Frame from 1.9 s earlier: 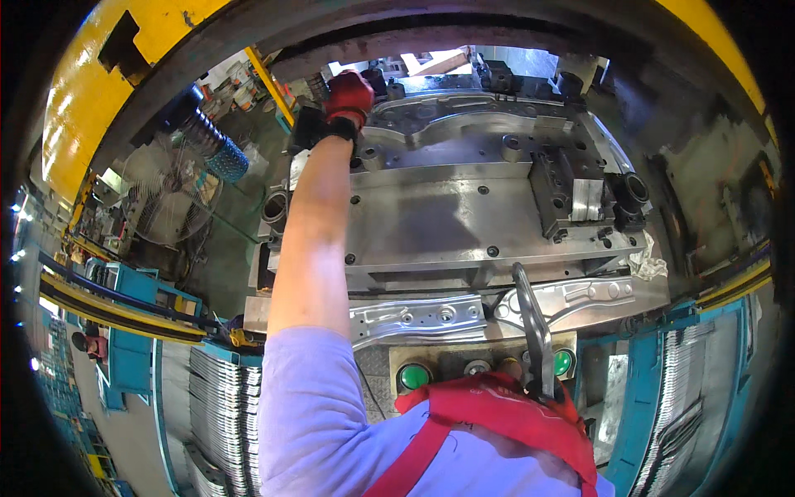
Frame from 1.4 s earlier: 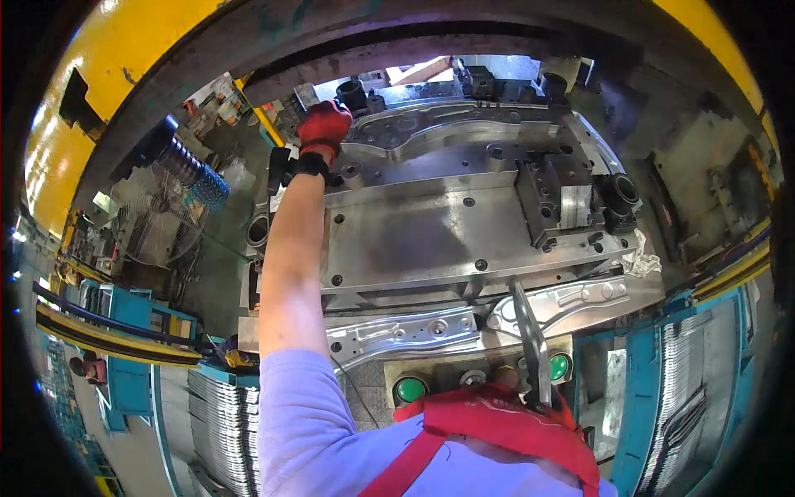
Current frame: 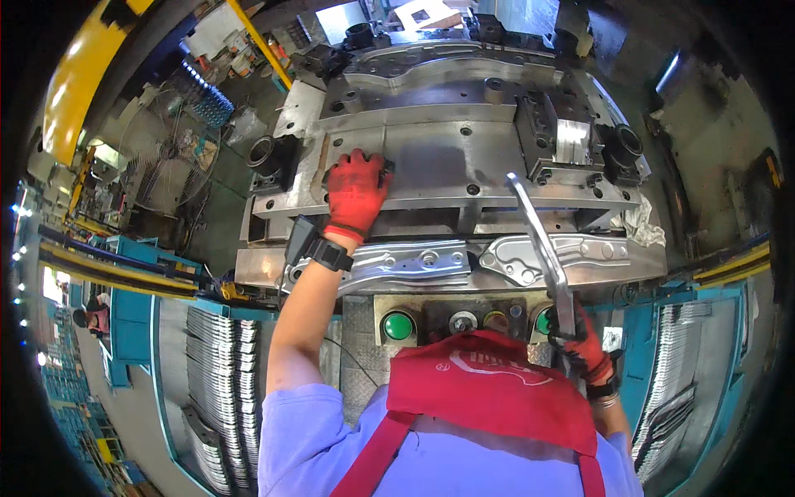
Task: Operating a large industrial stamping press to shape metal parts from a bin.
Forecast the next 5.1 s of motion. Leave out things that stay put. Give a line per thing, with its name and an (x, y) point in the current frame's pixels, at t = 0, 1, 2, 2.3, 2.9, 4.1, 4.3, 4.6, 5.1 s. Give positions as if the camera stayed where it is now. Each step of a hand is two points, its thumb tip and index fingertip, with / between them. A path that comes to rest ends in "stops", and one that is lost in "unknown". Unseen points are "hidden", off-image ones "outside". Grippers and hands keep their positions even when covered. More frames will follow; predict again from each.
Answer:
curved stamped metal bracket: (547, 258) (435, 63) (420, 65) (422, 64) (448, 59) stops
left hand: (386, 177)/(376, 166) (362, 289)/(353, 268) (359, 325)/(348, 310) (348, 335)/(342, 326) (390, 334)/(379, 320) (396, 325)/(383, 312) (395, 326)/(383, 312) (391, 326)/(375, 312) (391, 325)/(375, 314)
right hand: (556, 349)/(566, 303) (474, 78)/(466, 33) (450, 59)/(452, 34) (442, 60)/(447, 41) (567, 282)/(575, 266) (543, 323)/(564, 301) (561, 300)/(572, 276) (569, 280)/(574, 239) (572, 272)/(567, 229)

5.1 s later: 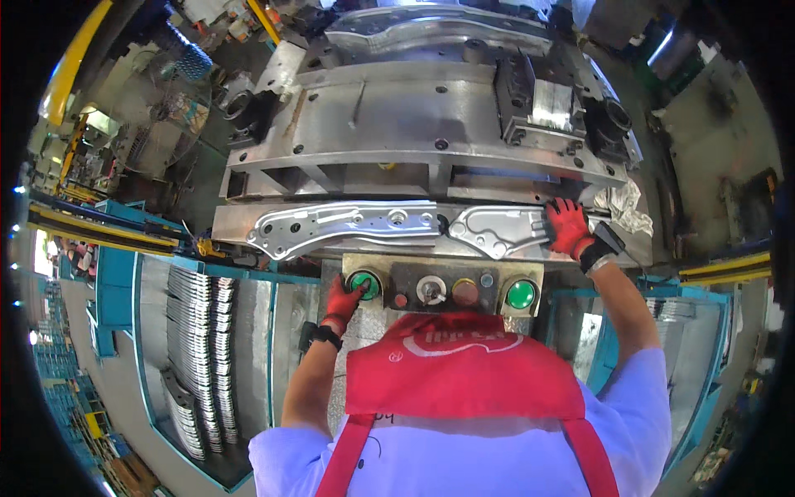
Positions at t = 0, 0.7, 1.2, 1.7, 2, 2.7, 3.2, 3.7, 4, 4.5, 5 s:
curved stamped metal bracket: (435, 24) (435, 24) (456, 23) (380, 47) (358, 194) (357, 226) stops
curved stamped metal bracket: (522, 227) (540, 148) (494, 132) (518, 131) (584, 179) (445, 36) (415, 25) (423, 24) (430, 21) stops
left hand: (363, 287)/(348, 276) (360, 177)/(351, 144) (426, 40)/(422, 4) (371, 71)/(378, 23) (316, 224)/(323, 176) (341, 256)/(344, 213) (334, 247)/(309, 206) (310, 256)/(275, 235) (323, 294)/(320, 288) (363, 280)/(352, 268) (364, 296)/(350, 284)
right hand: (552, 249)/(550, 205) (574, 194)/(540, 180) (490, 155)/(484, 138) (547, 253)/(525, 214) (581, 292)/(577, 254) (485, 78)/(498, 15) (461, 41)/(455, 3) (463, 43)/(464, 7) (510, 177)/(510, 133) (508, 293)/(531, 285) (515, 299)/(539, 286)

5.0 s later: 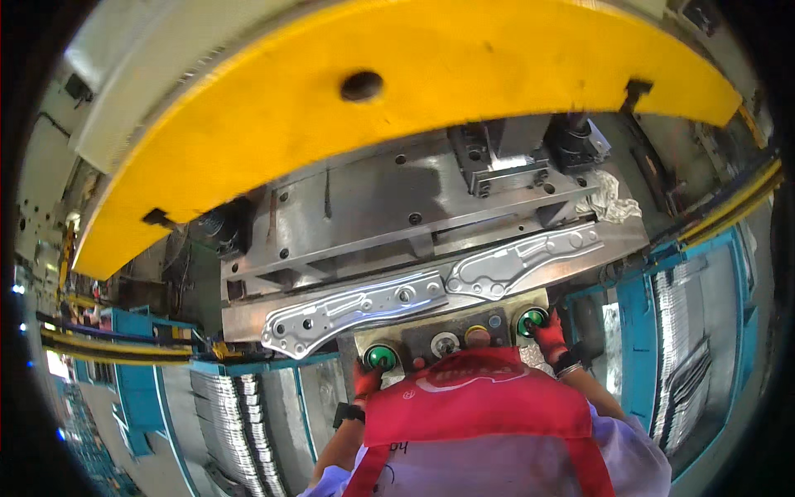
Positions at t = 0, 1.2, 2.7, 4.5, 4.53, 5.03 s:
curved stamped metal bracket: (371, 89) (371, 89) (402, 69) (350, 301) (349, 301) (342, 304)
curved stamped metal bracket: (522, 261) (521, 263) (446, 199) (357, 93) (356, 93) (362, 90)
left hand: (384, 364)/(368, 355) (356, 350)/(339, 341) (373, 104)/(357, 61) (369, 331)/(348, 304) (370, 333)/(347, 305) (339, 341)/(308, 327)
right hand: (528, 325)/(548, 305) (557, 271)/(538, 229) (463, 205)/(447, 197) (406, 109)/(391, 52) (404, 108)/(388, 53) (405, 98)/(383, 61)

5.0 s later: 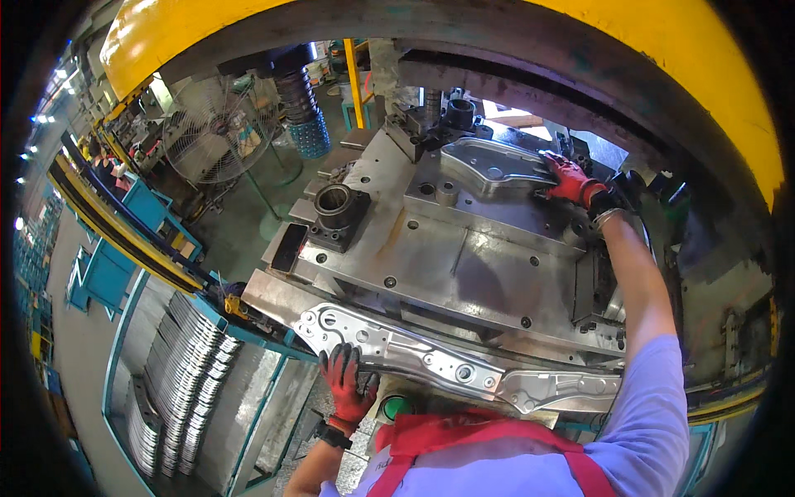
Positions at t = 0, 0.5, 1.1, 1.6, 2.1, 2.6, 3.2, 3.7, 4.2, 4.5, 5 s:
curved stamped metal bracket: (397, 348) (415, 357) (415, 357) (415, 357) (415, 357) (415, 357) (415, 357) (415, 357) (415, 357) (415, 357) hidden
curved stamped metal bracket: (512, 165) (530, 172) (530, 172) (530, 172) (530, 172) (530, 172) (530, 172) (530, 172) (545, 167) (505, 177) (407, 347)
curved stamped metal bracket: (562, 389) (562, 389) (562, 389) (562, 389) (562, 389) (550, 390) (585, 398) (627, 336) (558, 319) (602, 342) (614, 377)
left hand: (374, 378)/(356, 353) (340, 386)/(313, 371) (376, 404)/(364, 387) (381, 407)/(369, 390) (382, 408)/(367, 387) (381, 404)/(371, 388) (365, 398)/(350, 377) (495, 224)/(501, 181) (527, 187)/(528, 141) (490, 212)/(515, 169) (377, 371)/(401, 340)
right hand: (545, 198)/(544, 152) (548, 216)/(558, 171) (520, 435)/(544, 425) (520, 438)/(542, 425) (530, 441)/(541, 429) (557, 410)/(572, 368) (590, 448)/(605, 410) (623, 330)/(591, 308) (565, 345)/(552, 331) (578, 431)/(573, 399) (586, 454)/(600, 424)

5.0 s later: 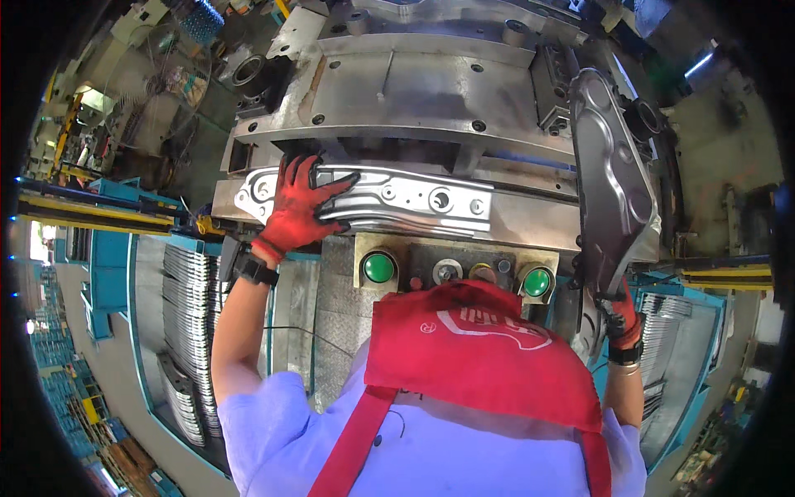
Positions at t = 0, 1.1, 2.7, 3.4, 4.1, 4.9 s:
curved stamped metal bracket: (366, 196) (361, 198) (366, 206) (366, 206) (366, 206) (355, 183)
curved stamped metal bracket: (611, 205) (512, 146) outside stops
left hand: (337, 227)/(349, 183) (356, 219)/(335, 187) (327, 264)/(310, 252) (377, 277)/(359, 262) (381, 277)/(364, 262) (357, 221)/(357, 211)
right hand: (597, 303)/(606, 266) (568, 229)/(593, 156) (508, 66)/(510, 19) (526, 288)/(557, 278) (529, 284)/(554, 274) (409, 215)/(408, 158)

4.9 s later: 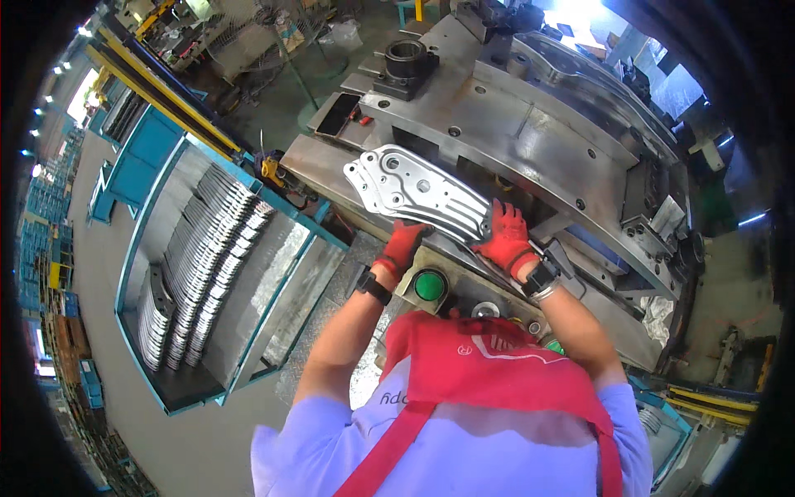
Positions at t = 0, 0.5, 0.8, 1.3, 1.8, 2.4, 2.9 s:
curved stamped metal bracket: (435, 199) (455, 203) (609, 204) (620, 229) (606, 229) (648, 279) (482, 226)
curved stamped metal bracket: (590, 81) (590, 81) (590, 81) (590, 81) (615, 88) (487, 208) (367, 171)
left hand: (426, 234)/(428, 225) (419, 235)/(423, 225) (428, 267)/(429, 249) (564, 106)/(571, 64) (591, 91)/(597, 55) (446, 212)/(482, 153) (414, 227)/(391, 178)
right hand: (475, 248)/(495, 199) (502, 265)/(526, 207) (651, 251)/(638, 242) (626, 241)/(622, 235) (611, 294)/(611, 283) (593, 369)/(603, 323) (519, 289)/(546, 237)

